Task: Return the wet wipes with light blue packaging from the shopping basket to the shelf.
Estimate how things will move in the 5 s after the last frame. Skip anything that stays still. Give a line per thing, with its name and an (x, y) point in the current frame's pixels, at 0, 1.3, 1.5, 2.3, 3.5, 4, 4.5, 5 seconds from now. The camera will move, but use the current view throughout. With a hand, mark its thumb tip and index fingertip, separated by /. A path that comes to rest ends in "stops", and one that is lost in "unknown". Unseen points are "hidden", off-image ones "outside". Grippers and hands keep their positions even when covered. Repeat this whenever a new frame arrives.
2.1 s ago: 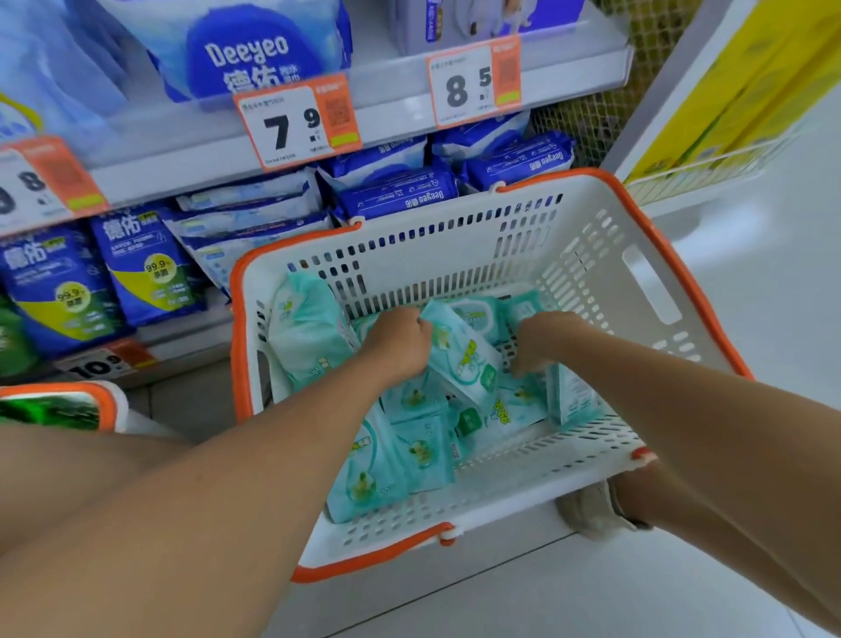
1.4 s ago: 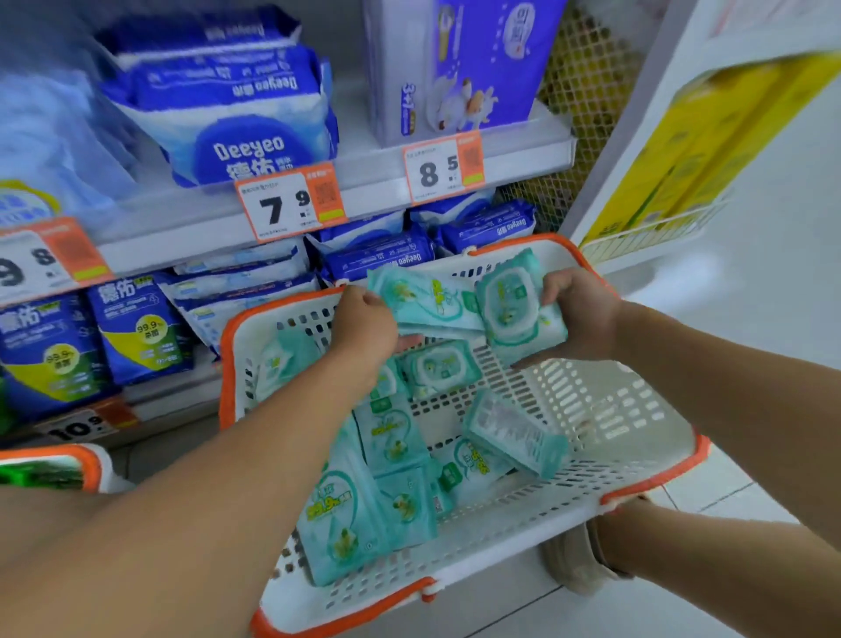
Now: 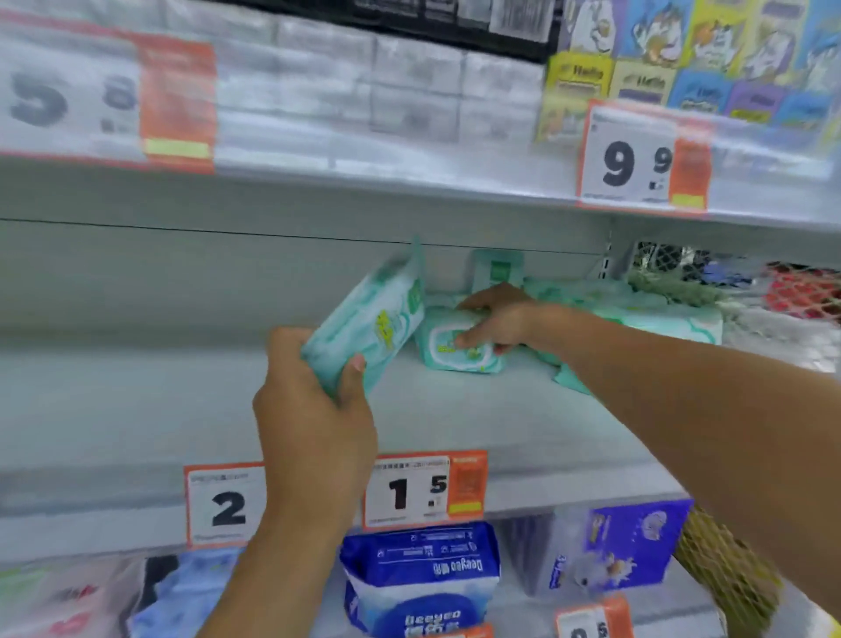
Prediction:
slim light blue wipes pouch: (372, 322) (503, 301) (502, 302) hidden (499, 304) stops
small light blue lidded wipes pack: (460, 342) (442, 323) stops
large light blue lidded wipes pack: outside outside outside outside outside (818, 518) (737, 369) (719, 374)
left hand: (351, 353)/(328, 349) (456, 399)/(426, 440) (458, 397)/(429, 439) outside outside (790, 625)/(693, 525) (668, 391)/(631, 356) (649, 403)/(621, 369)
right hand: (450, 340)/(459, 312) (503, 297)/(512, 241) (497, 321)/(502, 298) outside outside outside/(791, 470) (766, 379)/(778, 359) (733, 399)/(739, 351)

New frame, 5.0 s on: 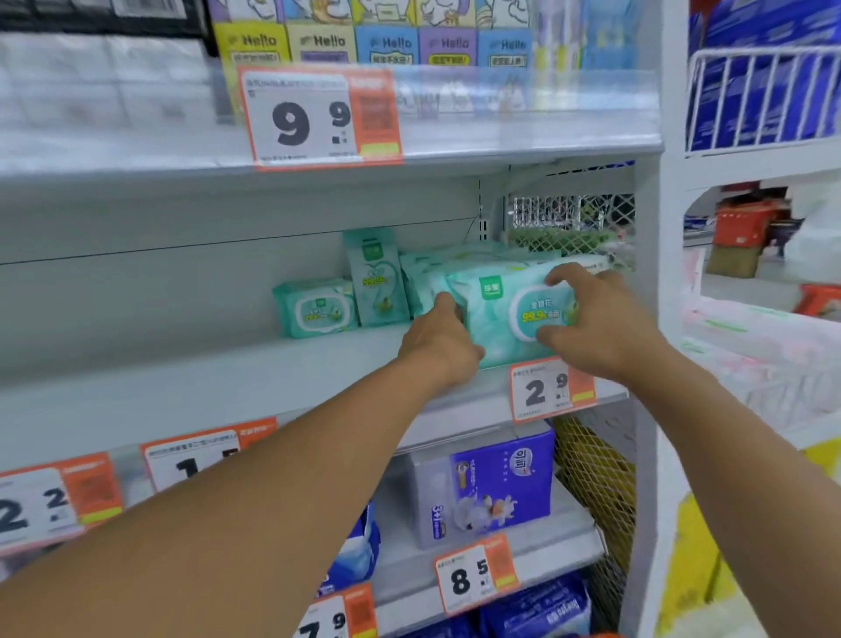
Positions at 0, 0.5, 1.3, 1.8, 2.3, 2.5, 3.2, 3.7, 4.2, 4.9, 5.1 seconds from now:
large light blue lidded wipes pack: (519, 309) hidden hidden hidden hidden hidden hidden (544, 305) stops
slim light blue wipes pouch: outside outside outside outside outside outside (346, 590) (308, 518) (327, 520) (341, 439) (352, 346)
slim light blue wipes pouch: outside outside outside outside outside outside outside (353, 630) (305, 608) (301, 497) (332, 368)
slim light blue wipes pouch: outside outside outside outside outside outside outside (472, 605) outside (362, 532) (348, 376)
left hand: (481, 349)/(457, 322) outside outside outside outside outside outside (369, 575)/(357, 554) outside/(382, 539) (386, 637)/(345, 495) (274, 376)/(268, 337)
right hand: (539, 331)/(545, 285) (372, 582)/(383, 577) outside outside outside outside outside (447, 573)/(429, 550) (384, 577)/(360, 549) (296, 619)/(313, 496) (320, 367)/(344, 346)

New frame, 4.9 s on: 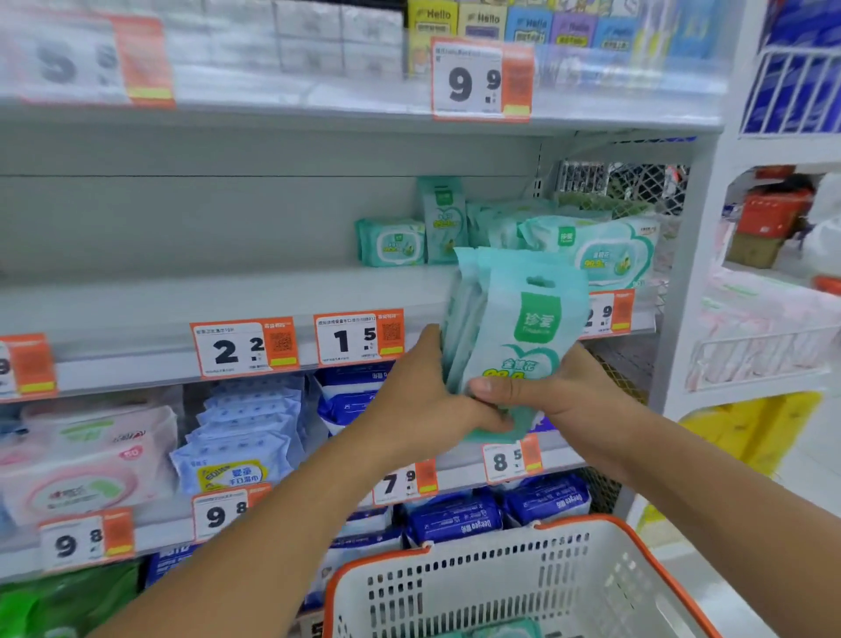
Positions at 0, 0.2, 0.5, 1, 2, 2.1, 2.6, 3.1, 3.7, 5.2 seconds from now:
slim light blue wipes pouch: (463, 322) (467, 259) (439, 216) (437, 225) hidden hidden hidden hidden hidden hidden
slim light blue wipes pouch: (481, 329) (474, 262) (431, 214) (430, 225) hidden hidden hidden hidden hidden hidden
slim light blue wipes pouch: (526, 345) (503, 265) (441, 214) (439, 227) (447, 265) hidden hidden hidden hidden hidden
bunch of slim light blue wipes pouches: outside outside outside outside outside outside outside outside outside (317, 267)
slim light blue wipes pouch: outside outside outside outside outside outside outside outside outside (432, 231)
left hand: (515, 419)/(479, 349) (451, 263)/(420, 245) (415, 299)/(393, 306) (385, 321)/(394, 298) (418, 252)/(405, 276) (457, 317)/(440, 337) outside outside outside (296, 342)/(311, 281)
right hand: (479, 391)/(466, 342) (473, 263)/(473, 257) (416, 210)/(424, 215) (457, 243)/(461, 238) (532, 316)/(527, 329) (553, 410)/(548, 424) outside outside outside (428, 234)/(437, 205)

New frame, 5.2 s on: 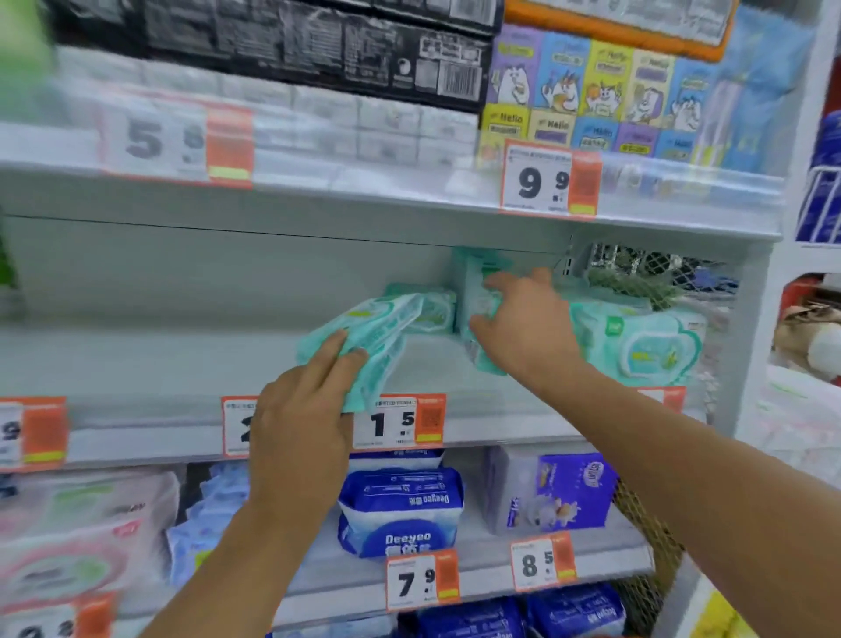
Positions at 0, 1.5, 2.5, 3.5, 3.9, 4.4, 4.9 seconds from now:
bunch of slim light blue wipes pouches: (361, 345) (466, 326) (503, 325) (497, 303) (503, 340) hidden hidden
left hand: (330, 424)/(354, 359) (491, 406)/(423, 299) (479, 346)/(463, 310) (447, 370)/(432, 406) (488, 438)/(491, 426) outside outside
right hand: (478, 317)/(486, 287) (476, 312)/(454, 294) (489, 324)/(479, 310) (484, 347)/(474, 336) (522, 357)/(514, 345) outside outside

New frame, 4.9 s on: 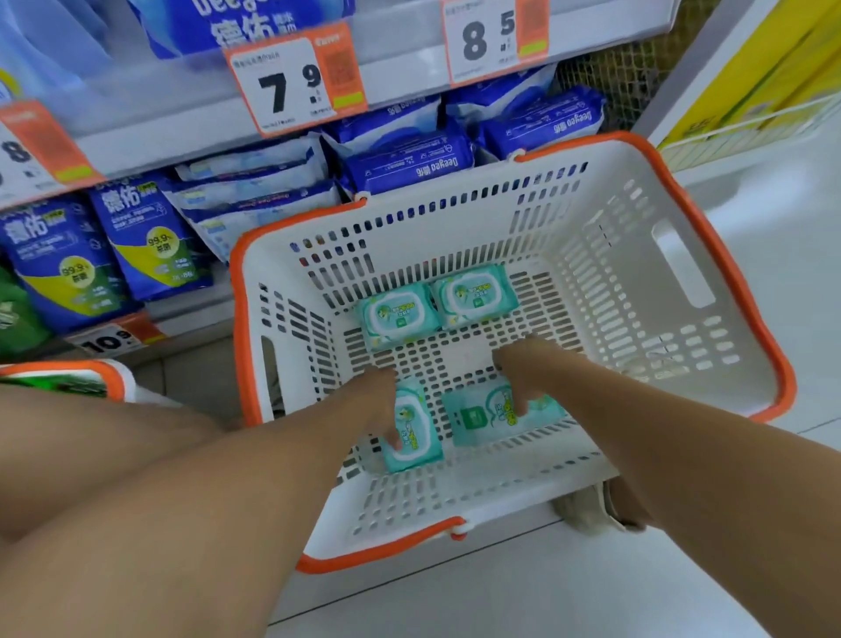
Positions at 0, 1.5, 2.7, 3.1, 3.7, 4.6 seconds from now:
small light blue lidded wipes pack: (410, 428) hidden hidden outside hidden hidden

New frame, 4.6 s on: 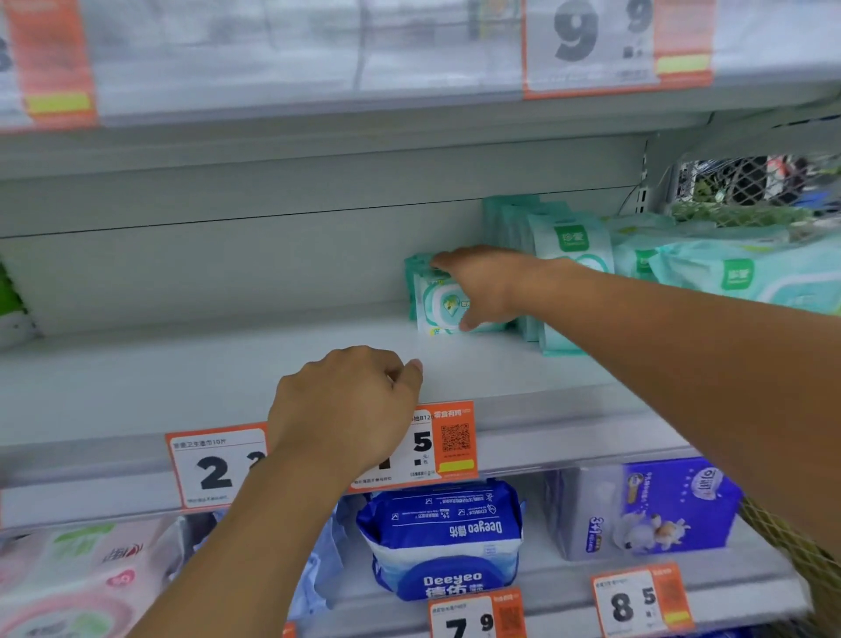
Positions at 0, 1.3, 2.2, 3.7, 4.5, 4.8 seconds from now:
slim light blue wipes pouch: (576, 276) (576, 276) (576, 276) (560, 281) hidden hidden
small light blue lidded wipes pack: (453, 303) (398, 319) (449, 304) (466, 305) hidden hidden
left hand: (412, 348)/(395, 386) (418, 350)/(329, 287) (425, 359)/(358, 307) (480, 348)/(466, 375) outside outside
right hand: (467, 332)/(443, 273) (434, 350)/(439, 319) (442, 307)/(450, 282) (548, 330)/(502, 282) outside outside

